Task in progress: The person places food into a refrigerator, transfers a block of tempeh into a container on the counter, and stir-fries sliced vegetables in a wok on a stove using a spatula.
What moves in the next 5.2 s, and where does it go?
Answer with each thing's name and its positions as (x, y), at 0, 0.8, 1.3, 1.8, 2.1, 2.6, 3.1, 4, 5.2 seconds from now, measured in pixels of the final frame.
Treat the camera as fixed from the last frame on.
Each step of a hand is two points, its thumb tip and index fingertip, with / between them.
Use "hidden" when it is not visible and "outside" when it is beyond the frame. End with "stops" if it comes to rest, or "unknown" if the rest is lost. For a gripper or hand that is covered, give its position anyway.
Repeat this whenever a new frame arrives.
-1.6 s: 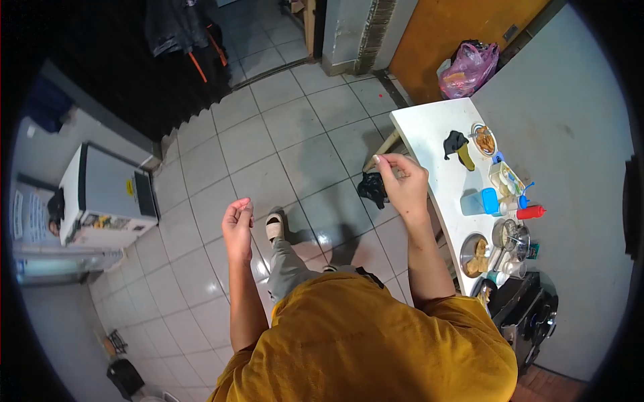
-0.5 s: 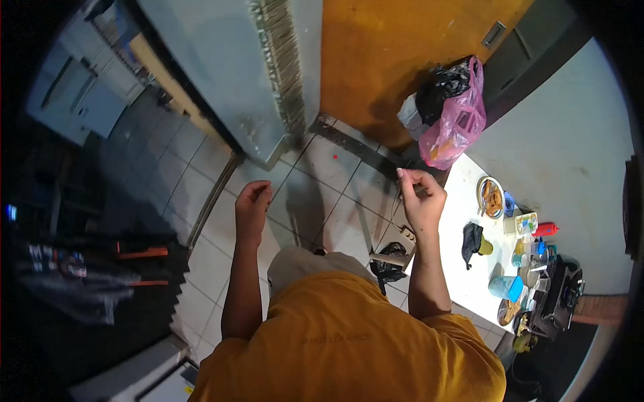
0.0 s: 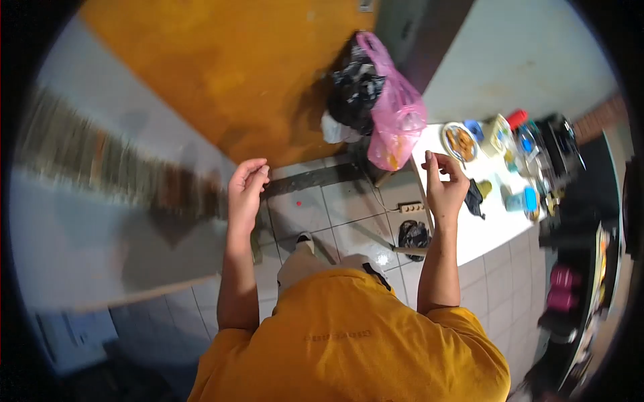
orange-brown wooden door: (247, 75) outside outside outside outside outside outside outside outside
left hand: (265, 169)/(266, 163) (386, 5)/outside (387, 12)/outside (392, 10)/outside (391, 9)/outside (386, 9)/outside (387, 10)/(389, 1) stops
right hand: (431, 154)/(430, 155) (481, 140)/(480, 143) (469, 140)/(468, 143) (463, 153)/(461, 156) (463, 163)/(462, 167) (460, 169)/(459, 174) (451, 171)/(450, 176) (452, 164)/(450, 167) (434, 174)/(433, 178)

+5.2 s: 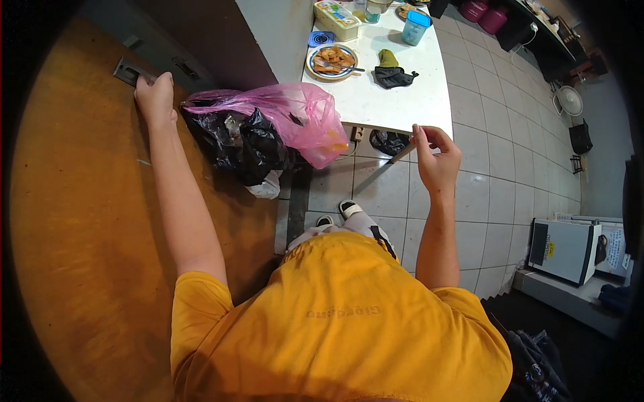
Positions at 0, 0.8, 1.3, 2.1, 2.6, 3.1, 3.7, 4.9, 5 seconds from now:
orange-brown wooden door: (111, 216) (122, 208) (163, 150) stops
left hand: (166, 76)/(163, 67) (172, 67)/(164, 61) (465, 38)/(457, 24) (520, 31)/(517, 29) outside outside outside stops
right hand: (418, 129)/(417, 130) (453, 133)/(451, 134) (553, 161)/(551, 162) (563, 83)/(562, 84) (531, 25)/(529, 25) outside outside outside outside

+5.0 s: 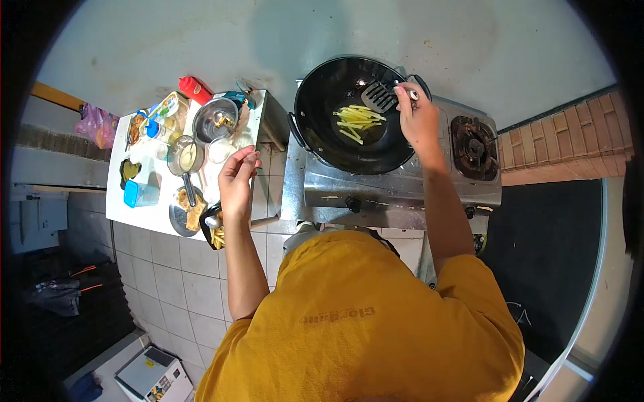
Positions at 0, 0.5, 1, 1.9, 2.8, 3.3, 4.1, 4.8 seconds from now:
slotted metal spatula: (388, 95) (373, 106) (368, 109) (369, 118) (373, 125) (387, 116) (391, 114) (395, 111)
left hand: (252, 155)/(254, 148) (261, 153)/(262, 145) (274, 149)/(274, 141) (295, 123)/(291, 136) (294, 125)/(295, 137) (289, 131)/(290, 137) (287, 139)/(288, 145) (286, 134)/(287, 138)
right hand: (397, 88)/(399, 88) (392, 106)/(394, 104) (388, 112)/(390, 107) (394, 117)/(392, 118) (394, 133)/(394, 131) (405, 130)/(405, 126) (404, 120)/(405, 119) (408, 124)/(407, 121)

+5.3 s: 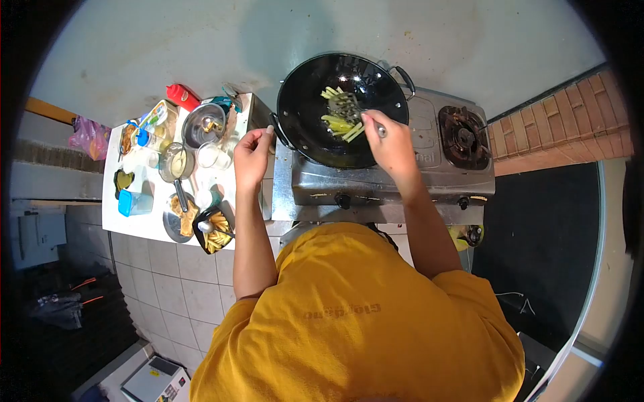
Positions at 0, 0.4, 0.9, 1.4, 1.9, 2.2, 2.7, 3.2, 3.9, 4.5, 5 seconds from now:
slotted metal spatula: (355, 113) (356, 113) (371, 98) (357, 112) (364, 113) (366, 108) (349, 112) (368, 96) (355, 104) (362, 106) (351, 111)
pale yellow-green vegetable strips: (342, 116) (343, 121) (344, 118) (343, 129) (343, 117) (346, 117) (341, 121) (345, 117) (341, 121) stops
right hand: (367, 117)/(367, 113) (370, 121)/(370, 116) (384, 105)/(384, 101) (378, 115)/(377, 115) (376, 120)/(376, 118) (377, 116)/(377, 113) (364, 121)/(363, 117) (378, 108)/(378, 103) (371, 109)/(370, 109) (376, 109)/(375, 108) (373, 117)/(372, 115)

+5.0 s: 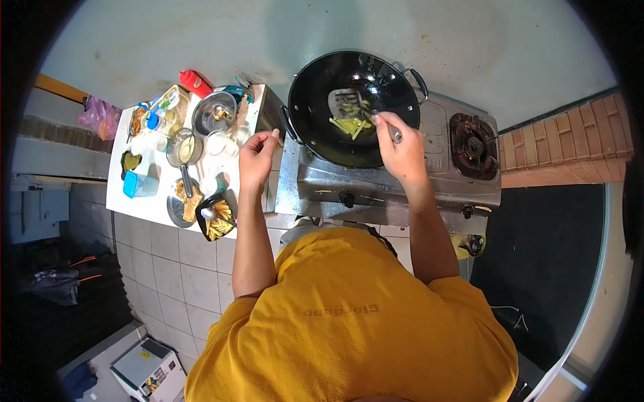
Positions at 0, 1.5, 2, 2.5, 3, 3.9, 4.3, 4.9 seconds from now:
slotted metal spatula: (361, 111) (379, 106) (376, 103) (365, 109) (364, 112) (370, 111) (367, 111) (373, 99)
pale yellow-green vegetable strips: (351, 122) (356, 110) (352, 122) (357, 106) (353, 118) (349, 117) stops
left hand: (276, 133)/(277, 137) (290, 118)/(286, 132) (286, 111)/(284, 124) (280, 118)/(282, 130) (278, 118)/(280, 130) (275, 123)/(277, 131) stops

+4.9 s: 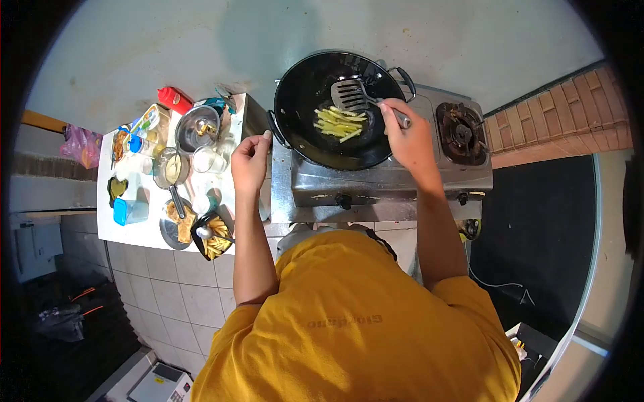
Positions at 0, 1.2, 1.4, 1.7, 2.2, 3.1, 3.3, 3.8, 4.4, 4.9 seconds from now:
slotted metal spatula: (365, 99) (370, 105) (366, 99) (380, 94) (371, 108) (370, 117) (365, 107) (377, 113) (379, 111) (400, 122)
pale yellow-green vegetable strips: (339, 123) (347, 122) (347, 120) (348, 118) (348, 120) (346, 122) (347, 123) (347, 114) (353, 123) (361, 127)
left hand: (267, 134)/(270, 140) (260, 140)/(263, 148) (262, 138)/(265, 146) (263, 136)/(266, 144) (268, 134)/(270, 142) (265, 134)/(267, 142) (269, 134)/(270, 142) (264, 134)/(267, 143) (331, 204)/(324, 212) (349, 204)/(340, 211)
right hand: (385, 108)/(384, 106) (382, 112)/(382, 109) (381, 107)/(379, 104) (390, 107)/(390, 103) (382, 116)/(382, 112) (384, 125)/(384, 122) (378, 120)/(378, 117) (398, 124)/(398, 122) (399, 127)/(398, 124) (419, 137)/(417, 132)

